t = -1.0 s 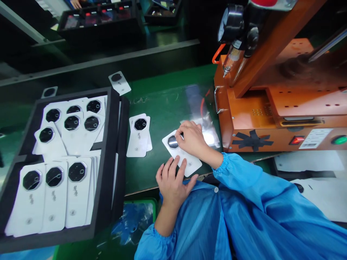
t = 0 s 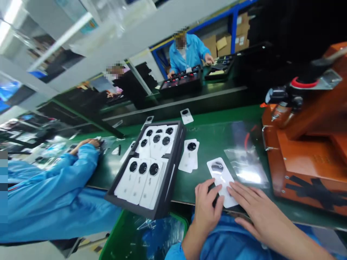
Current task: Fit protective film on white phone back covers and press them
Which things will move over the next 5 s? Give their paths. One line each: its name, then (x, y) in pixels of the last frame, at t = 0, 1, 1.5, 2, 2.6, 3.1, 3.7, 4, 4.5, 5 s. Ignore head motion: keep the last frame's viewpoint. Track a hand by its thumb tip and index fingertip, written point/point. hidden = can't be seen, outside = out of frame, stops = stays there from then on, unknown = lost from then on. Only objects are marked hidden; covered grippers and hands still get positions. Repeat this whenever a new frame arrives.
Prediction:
white phone back cover: (222, 181) (227, 188) (271, 226) hidden outside outside outside stops
black foam tray of covers: (147, 165) (142, 160) (255, 137) stops
left hand: (217, 195)/(217, 182) (168, 159)/(168, 151) (189, 159)/(182, 151) outside outside/(332, 241) (314, 249)/outside (301, 234)/(309, 235) (301, 228)/(299, 228) outside unknown
right hand: (237, 211)/(227, 190) (237, 209)/(228, 197) outside/(279, 238) unknown

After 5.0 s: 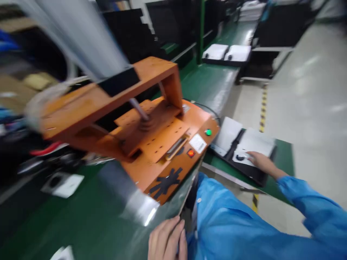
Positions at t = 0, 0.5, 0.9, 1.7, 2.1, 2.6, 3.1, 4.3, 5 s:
white phone back cover: (63, 184) (72, 178) (65, 173) (94, 239) (85, 246) (85, 246) (85, 246) (102, 257) outside
clear protective film piece: hidden hidden hidden hidden hidden (128, 216) (123, 223) (120, 242) outside
right hand: (247, 156)/(247, 156) (224, 170)/(220, 168) (210, 196)/(203, 199) (183, 234)/(173, 236) (166, 236)/(157, 240) (132, 227)/(136, 221) (130, 230)/(129, 223) (122, 246)/(122, 250) (103, 252)/(107, 255)

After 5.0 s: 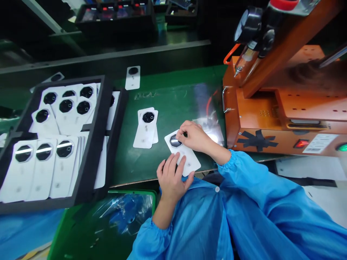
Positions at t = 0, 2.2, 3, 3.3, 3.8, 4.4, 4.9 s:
white phone back cover: (305, 121) (305, 121) (305, 121) (305, 121) (281, 148) (254, 176) (256, 164)
white phone back cover: (182, 152) (284, 178) outside outside outside (306, 110) (308, 123)
left hand: (191, 171)/(186, 158) (209, 150)/(214, 133) (293, 130)/(269, 128) (316, 127)/(286, 122) unknown
right hand: (179, 136)/(179, 140) (297, 202)/(284, 187) outside outside (346, 149)/outside (307, 119)/(296, 114) (321, 162)/(335, 150)

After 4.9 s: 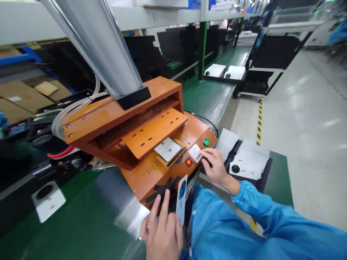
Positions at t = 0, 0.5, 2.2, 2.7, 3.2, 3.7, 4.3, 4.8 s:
white phone back cover: (182, 199) (180, 199) (244, 171) (245, 171) (244, 167) (241, 168) stops
white phone back cover: (48, 201) (48, 201) hidden hidden outside outside outside outside
right hand: (204, 159)/(199, 149) (220, 150)/(209, 143) (239, 175)/(234, 163) (235, 174)/(230, 166) (232, 167)/(232, 159) (227, 166)/(224, 156) (168, 249)/(158, 253) (106, 238)/(114, 238)

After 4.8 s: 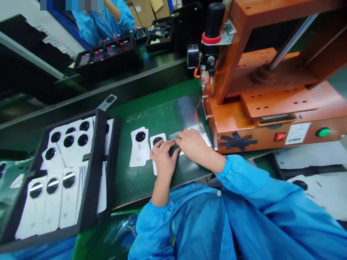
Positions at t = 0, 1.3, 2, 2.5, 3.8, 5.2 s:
white phone back cover: (274, 117) (274, 117) (274, 117) (274, 117) (274, 117) (289, 110)
white phone back cover: (159, 152) (164, 157) (178, 166) (178, 166) (191, 170) (329, 154)
clear protective film piece: (175, 139) (178, 136) (169, 155) (169, 155) hidden hidden
left hand: (177, 148)/(176, 144) (176, 171)/(169, 159) (189, 183)/(177, 169) (188, 183)/(177, 169) (178, 179)/(178, 158) (288, 112)/(265, 113)
right hand: (178, 141)/(180, 144) (181, 147)/(181, 150) (170, 152)/(172, 156) (172, 151)/(174, 155) (214, 181)/(203, 177) outside

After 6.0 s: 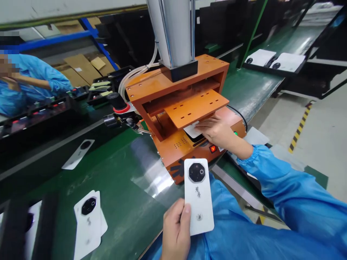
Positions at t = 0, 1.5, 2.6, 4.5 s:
white phone back cover: (198, 196) (259, 171) (249, 181) hidden
white phone back cover: (194, 130) (200, 137) (200, 137) hidden
left hand: (187, 206)/(188, 222) (223, 214)/(228, 202) (128, 178)/(127, 176) outside
right hand: (200, 131)/(193, 130) (257, 172)/(254, 170) (201, 205)/(193, 207) (166, 210)/(162, 213)

